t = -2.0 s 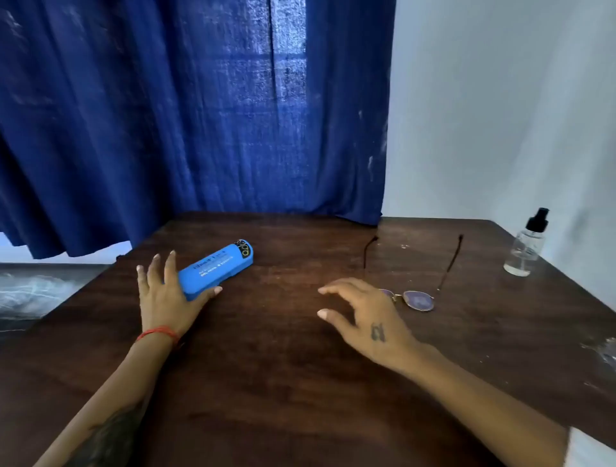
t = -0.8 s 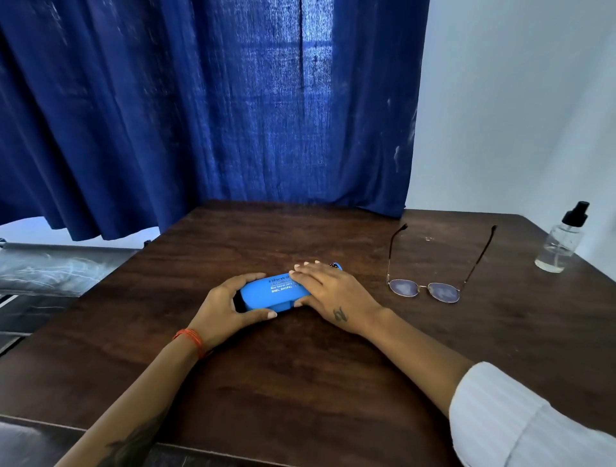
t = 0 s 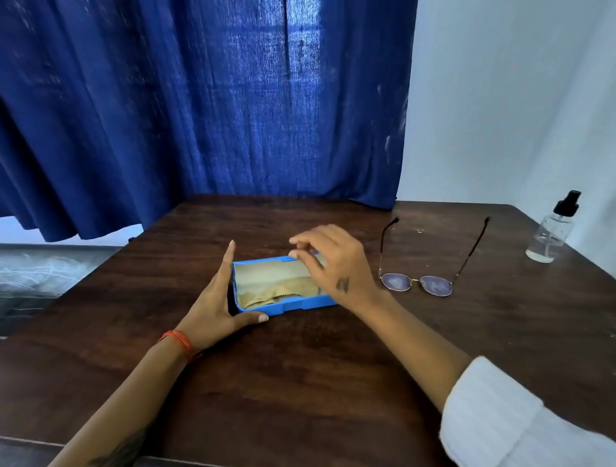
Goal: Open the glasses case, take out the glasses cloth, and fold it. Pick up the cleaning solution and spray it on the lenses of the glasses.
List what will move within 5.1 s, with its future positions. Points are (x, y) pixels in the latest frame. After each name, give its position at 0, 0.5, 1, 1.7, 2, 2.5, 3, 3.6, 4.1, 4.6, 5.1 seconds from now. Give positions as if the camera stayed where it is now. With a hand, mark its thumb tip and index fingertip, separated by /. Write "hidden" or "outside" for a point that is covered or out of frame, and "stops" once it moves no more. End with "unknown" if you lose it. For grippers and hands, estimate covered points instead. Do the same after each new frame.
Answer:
yellow glasses cloth: (279, 292) (269, 295) (355, 307) (380, 350) (392, 363) (386, 363) (385, 364) (393, 353) (398, 349) (412, 344) (418, 347)
left hand: (268, 317)/(232, 238) (270, 316)/(232, 238) (262, 307)/(242, 241) (394, 353)/(392, 325) (401, 358)/(407, 364) (356, 289)/(369, 280) (369, 333)/(367, 323) (359, 327)/(383, 328) (390, 341)/(390, 327) (379, 332)/(403, 338) (396, 288)/(364, 236)
right hand: (292, 252)/(292, 240) (294, 280)/(283, 285) (350, 274)/(337, 276) (406, 315)/(393, 295) (386, 303)/(383, 292) (387, 313)/(374, 311) (385, 339)/(379, 319) (411, 336)/(390, 337) (399, 342)/(393, 327) (455, 341)/(421, 341) (520, 267)/(516, 248)

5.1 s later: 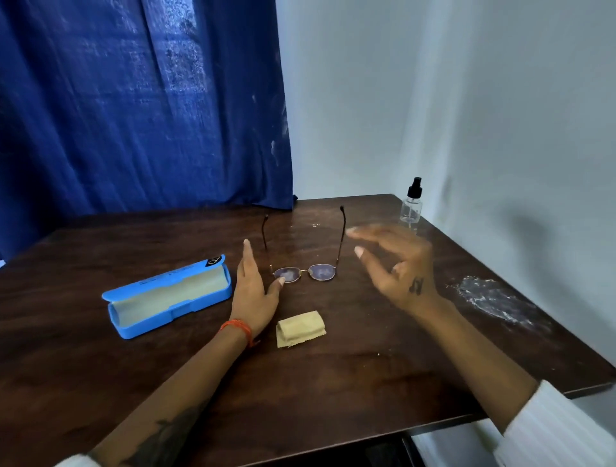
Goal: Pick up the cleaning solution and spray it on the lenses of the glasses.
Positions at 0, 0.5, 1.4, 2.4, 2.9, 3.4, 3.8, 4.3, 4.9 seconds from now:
clear spray bottle with black cap: (412, 207) (412, 207) (388, 205) (337, 253) (344, 248) (363, 245) (399, 224) (401, 224) (403, 228)
thin metal-framed glasses: (304, 271) (304, 271) (311, 267) (314, 226) (313, 223) (309, 222) (309, 223) (311, 232) (307, 243)
left hand: (282, 280)/(247, 237) (277, 273)/(265, 228) (284, 262)/(283, 250) (283, 229)/(278, 215) (283, 227)/(278, 213) (278, 226)/(272, 210) (279, 227)/(273, 213) (282, 232)/(275, 219) (279, 245)/(272, 233)
right hand: (359, 244)/(352, 229) (398, 205)/(424, 167) (390, 198)/(408, 175) (318, 247)/(324, 205) (326, 242)/(336, 201) (344, 232)/(359, 195) (390, 225)/(409, 186) (391, 231)/(415, 186) (304, 277)/(299, 258)

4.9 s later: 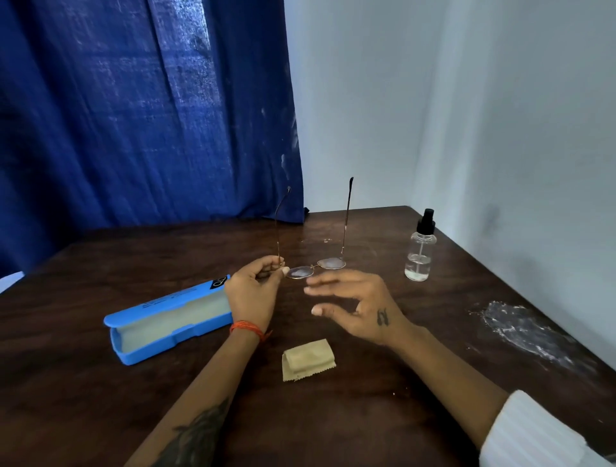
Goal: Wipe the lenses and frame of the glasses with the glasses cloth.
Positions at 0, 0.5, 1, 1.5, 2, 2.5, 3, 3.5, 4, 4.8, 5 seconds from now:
yellow glasses cloth: (308, 359) (309, 356) (298, 294) (297, 286) (296, 286) (297, 289) (299, 296) (298, 296) (295, 294) (320, 289) (325, 266)
thin metal-framed glasses: (316, 266) (321, 287) (314, 285) (307, 279) (311, 283) (310, 282) (311, 286) (313, 286) (313, 283) stops
left hand: (285, 267)/(278, 255) (293, 287)/(289, 276) (285, 290)/(283, 277) (286, 289)/(284, 277) (281, 289)/(286, 278) (283, 289)/(287, 279) (283, 287)/(285, 279) (285, 286)/(286, 278) (287, 286)/(286, 277) (280, 282)/(281, 277) (282, 282)/(281, 276)
right hand: (311, 306)/(305, 285) (302, 361)/(288, 349) (289, 308)/(284, 286) (304, 302)/(298, 283) (300, 300)/(300, 286) (303, 301)/(302, 292) (305, 304)/(302, 298) (293, 302)/(294, 292) (301, 299)/(286, 282) (314, 287)/(310, 280) (332, 267)/(322, 247)

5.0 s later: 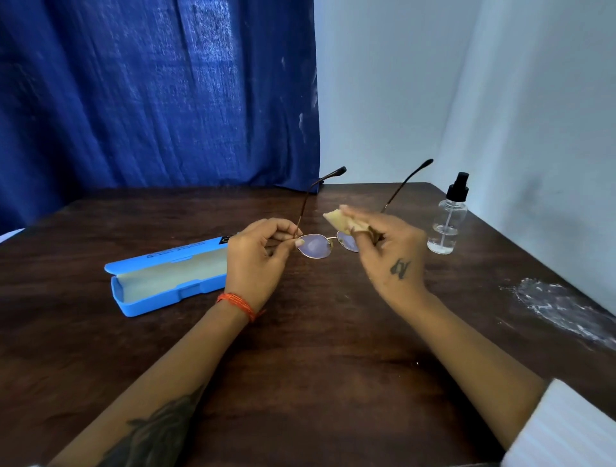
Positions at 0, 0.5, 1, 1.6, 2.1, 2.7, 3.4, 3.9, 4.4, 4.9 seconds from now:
yellow glasses cloth: (346, 223) (322, 249) (379, 221) (378, 224) (355, 231) (327, 241) (337, 244) (331, 240) (335, 240) (340, 240)
thin metal-framed glasses: (334, 238) (332, 242) (325, 233) (330, 234) (309, 239) stops
left hand: (298, 238)/(299, 231) (298, 240)/(300, 228) (286, 231)/(285, 223) (310, 235)/(285, 215) (310, 239)/(305, 230) (314, 236)/(307, 230) (313, 238)/(307, 232) stops
right hand: (355, 223)/(346, 201) (314, 261)/(314, 252) (374, 211)/(388, 196) (373, 214)/(374, 216) (348, 228)/(351, 219) (330, 254)/(325, 235) (344, 253)/(330, 238) (337, 251)/(326, 235) (347, 252)/(330, 230) (356, 257)/(338, 241)

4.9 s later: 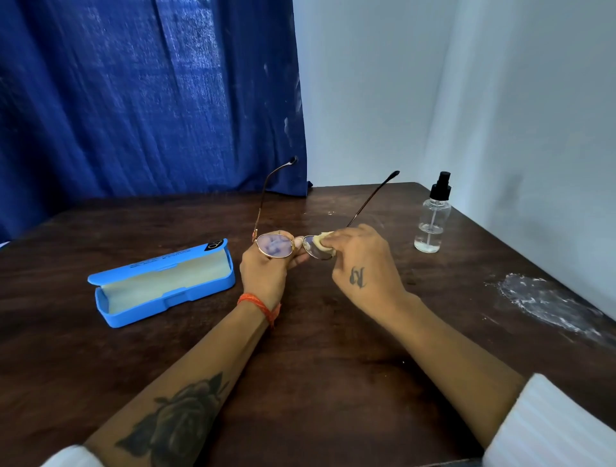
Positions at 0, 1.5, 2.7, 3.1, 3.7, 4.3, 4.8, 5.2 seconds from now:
yellow glasses cloth: (325, 242) (317, 244) (331, 227) (319, 242) (314, 243) (308, 235) (318, 224) (324, 246)
right hand: (342, 259)/(324, 243) (323, 248)/(309, 239) (340, 226)/(327, 212) (326, 259)/(317, 256) (322, 261)/(308, 256) (323, 253)/(307, 251) (326, 239)/(318, 229) (334, 252)/(322, 246)

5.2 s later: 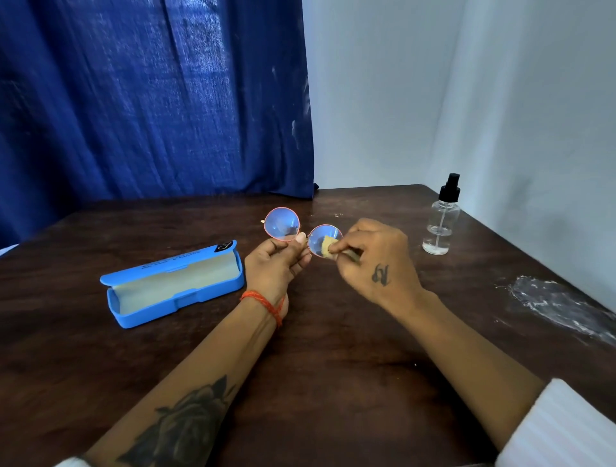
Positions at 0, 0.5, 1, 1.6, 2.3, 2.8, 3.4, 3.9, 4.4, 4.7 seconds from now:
yellow glasses cloth: (334, 248) (319, 246) (330, 228) (342, 236) (319, 204) (323, 210) (324, 214) (331, 227) (322, 237) (326, 215)
thin metal-framed glasses: (303, 236) (304, 235) (307, 235) (318, 237) (322, 241) (328, 251) (325, 254) (323, 253) (322, 253) (327, 253)
left hand: (305, 235)/(304, 236) (303, 236)/(303, 237) (306, 235)/(306, 235) (317, 236)/(317, 236) (326, 240)/(319, 239) (328, 249)/(324, 247) (325, 255)/(323, 249) (322, 254)/(321, 247) (322, 252)/(322, 244) (327, 253)/(327, 246)
right hand: (344, 254)/(332, 248) (323, 253)/(315, 247) (338, 235)/(331, 223) (346, 237)/(342, 227) (338, 220)/(323, 203) (342, 222)/(331, 208) (336, 222)/(326, 211) (344, 233)/(332, 222) (335, 238)/(324, 229) (333, 218)/(326, 206)

